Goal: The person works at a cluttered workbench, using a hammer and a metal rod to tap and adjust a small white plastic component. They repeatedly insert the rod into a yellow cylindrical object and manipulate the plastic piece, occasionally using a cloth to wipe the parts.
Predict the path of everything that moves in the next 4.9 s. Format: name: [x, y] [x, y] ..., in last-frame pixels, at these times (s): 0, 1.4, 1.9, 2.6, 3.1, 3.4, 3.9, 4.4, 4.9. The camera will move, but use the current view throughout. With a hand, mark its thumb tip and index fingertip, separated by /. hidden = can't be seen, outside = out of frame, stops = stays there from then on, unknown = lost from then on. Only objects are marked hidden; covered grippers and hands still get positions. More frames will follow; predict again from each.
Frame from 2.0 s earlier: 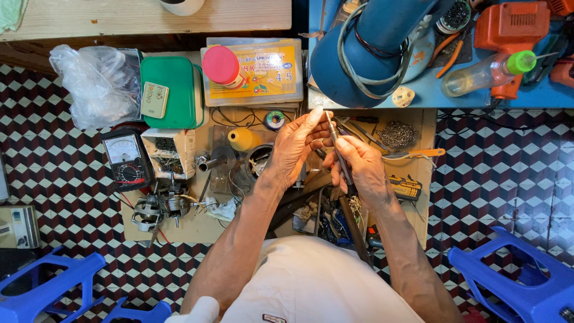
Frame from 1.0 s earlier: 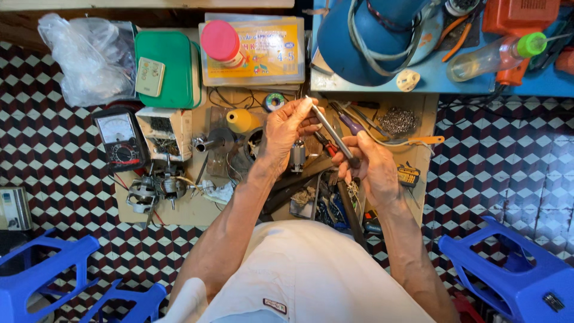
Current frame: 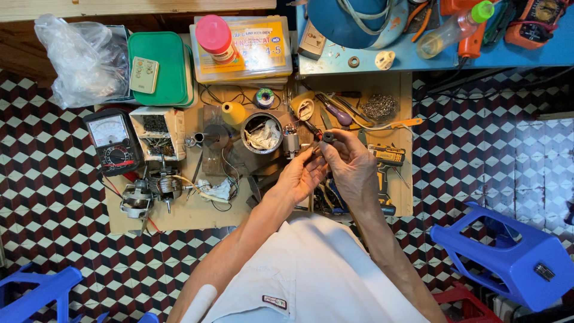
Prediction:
steel shaft: [323, 144] [306, 150] [302, 130] [307, 136] [322, 133] [314, 139] [322, 139] [327, 134] [337, 143]
white plastic coupling: [385, 60] [385, 60] [387, 61] [331, 119] [325, 129] [320, 131] [325, 132] [322, 136] [336, 146]
left hand: [309, 148]/[316, 149] [294, 141]/[301, 137] [300, 138]/[305, 138] [310, 140]/[304, 133] [303, 128]/[303, 126] [321, 144]/[310, 130] [328, 149]/[319, 124] [326, 146]/[311, 132] [338, 189]/[342, 131]
right hand: [324, 146]/[328, 132] [345, 157]/[332, 171] [386, 65]/[402, 55] [341, 110]/[334, 117] [333, 126]/[327, 124] [327, 129]/[325, 133] [330, 129]/[329, 128] [337, 122]/[326, 125] [351, 112]/[344, 122]

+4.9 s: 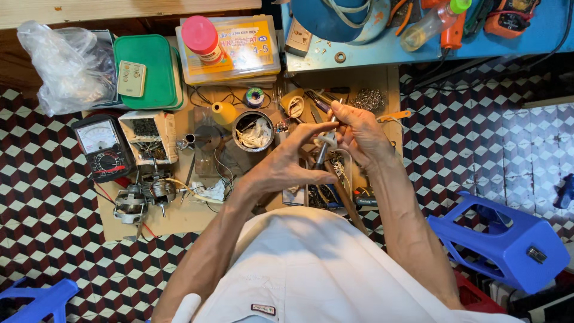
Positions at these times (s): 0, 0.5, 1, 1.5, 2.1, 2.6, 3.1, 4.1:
steel shaft: [328, 135] [330, 133] [334, 126] [334, 132] [339, 136] [341, 137] [314, 134] [319, 134]
white plastic coupling: [327, 139] [328, 152] [326, 160] [326, 168] [331, 174] [344, 171] hidden hidden
left hand: [332, 180]/[332, 121] [331, 181]/[334, 133] [333, 178]/[339, 147] [340, 178]/[335, 156] [331, 187]/[340, 158] [330, 168]/[330, 144] [309, 114]/[314, 119] [311, 111]/[314, 117]
right hand: [340, 104]/[334, 115] [333, 102]/[330, 115] [334, 96]/[330, 110] [340, 91]/[337, 104] [345, 107]/[337, 102] [342, 124]/[325, 129] [313, 144]/[314, 145] [329, 152]/[326, 157]

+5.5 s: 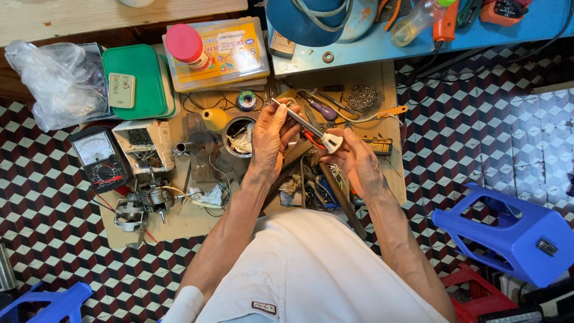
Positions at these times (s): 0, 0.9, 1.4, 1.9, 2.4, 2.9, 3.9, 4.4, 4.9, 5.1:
steel shaft: [303, 122] [292, 131] [292, 130] [307, 132] [267, 130] [255, 140] [220, 177] [241, 160] [268, 142] [278, 141]
white plastic coupling: [332, 142] [313, 135] [309, 133] [307, 130] [293, 145] [278, 154] [251, 190] [271, 179] [275, 186] [280, 182]
small dark metal ring: [327, 57] [327, 57] [327, 57] [327, 57] [327, 57] [327, 57] [327, 57] [327, 57] [327, 57] [322, 71]
left hand: [281, 108]/[285, 102] [264, 120]/[276, 120] [274, 124]/[280, 125] [298, 131]/[310, 128] [227, 106]/[241, 104] [209, 116]/[231, 117] [213, 174]/[226, 167] [236, 158]/[246, 155] [270, 146]/[278, 145] [280, 149]/[280, 142]
right hand: [351, 131]/[329, 133] [311, 149]/[322, 127] [302, 144]/[318, 130] [295, 139]/[318, 124] [293, 160]/[301, 136] [280, 170]/[287, 142] [254, 204]/[256, 180] [271, 191]/[274, 172] [343, 71]/[350, 60] [330, 52]/[334, 38]

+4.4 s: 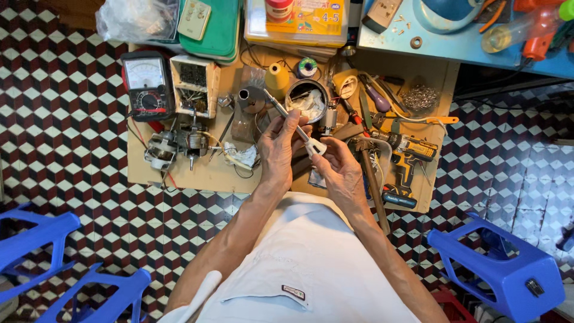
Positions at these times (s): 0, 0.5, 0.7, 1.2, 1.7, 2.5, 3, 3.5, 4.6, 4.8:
steel shaft: [292, 121] [321, 110] [331, 112] [361, 102] [354, 118] [379, 110] [373, 95] [386, 83] [350, 60] [346, 66]
white plastic coupling: [316, 148] [316, 156] [323, 154] hidden hidden [349, 132] [358, 124] [369, 120] [379, 90] [378, 88]
small dark metal ring: [416, 42] [416, 42] [405, 55] [378, 87] [373, 101] [363, 124] [367, 112] [379, 107] [373, 80] [371, 79]
left hand: [292, 117]/[296, 118] [324, 115]/[328, 117] [334, 120]/[331, 114] [357, 111]/[356, 99] [356, 125]/[351, 104] [363, 144]/[358, 120] [365, 135]/[362, 112] [376, 134]/[372, 103] [356, 76]/[355, 69] [359, 79]/[360, 76]
right hand: [314, 160]/[319, 143] [421, 58]/[430, 49] [409, 36]/[419, 21] [385, 88]/[377, 81] [356, 116]/[350, 116] [395, 92]/[386, 101] [388, 130]/[379, 119] [386, 128]/[381, 114] [369, 102]/[385, 81] [370, 100]/[387, 77]

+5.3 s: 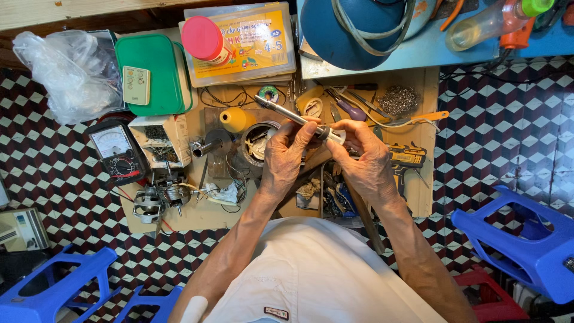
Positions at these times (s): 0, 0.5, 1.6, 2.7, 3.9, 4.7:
small dark metal ring: [325, 132] [330, 136] [313, 135] [325, 133] hidden [302, 129]
left hand: [311, 129]/[319, 123] [320, 138]/[325, 127] [305, 133]/[305, 128] [321, 142]/[310, 112] [311, 131]/[311, 118] [320, 150]/[324, 137]
right hand: [329, 145]/[334, 127] [332, 148]/[338, 129] [322, 152]/[337, 124] [324, 148]/[331, 127] [331, 152]/[334, 135] [334, 157]/[337, 135]

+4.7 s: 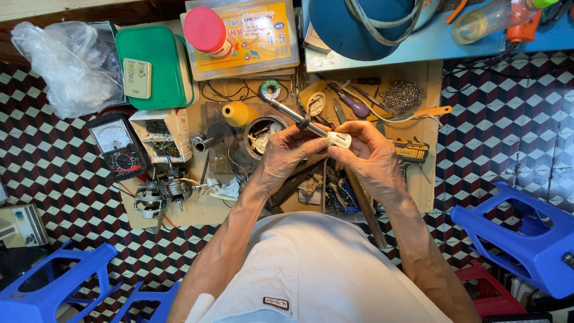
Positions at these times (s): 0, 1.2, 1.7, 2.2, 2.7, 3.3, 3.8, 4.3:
steel shaft: [301, 120] [302, 125] [299, 121] [294, 123] [298, 126] [296, 119] [293, 138] [294, 143]
white plastic coupling: [339, 140] [335, 140] [330, 137] [326, 138] [329, 141] stops
small dark metal ring: [304, 123] [294, 122] [285, 116] [284, 118] [288, 121] [292, 119] [284, 136] [283, 144]
left hand: [321, 144]/[326, 132] [314, 132]/[318, 127] [304, 123]/[315, 123] [307, 130]/[317, 127] [311, 137]/[327, 130] [315, 140]/[325, 129] [315, 150]/[320, 135] [320, 150]/[318, 138]
right hand: [336, 152]/[339, 130] [328, 150]/[330, 131] [323, 151]/[337, 127] [321, 154]/[337, 128] [323, 157]/[337, 130] [331, 151]/[335, 130] stops

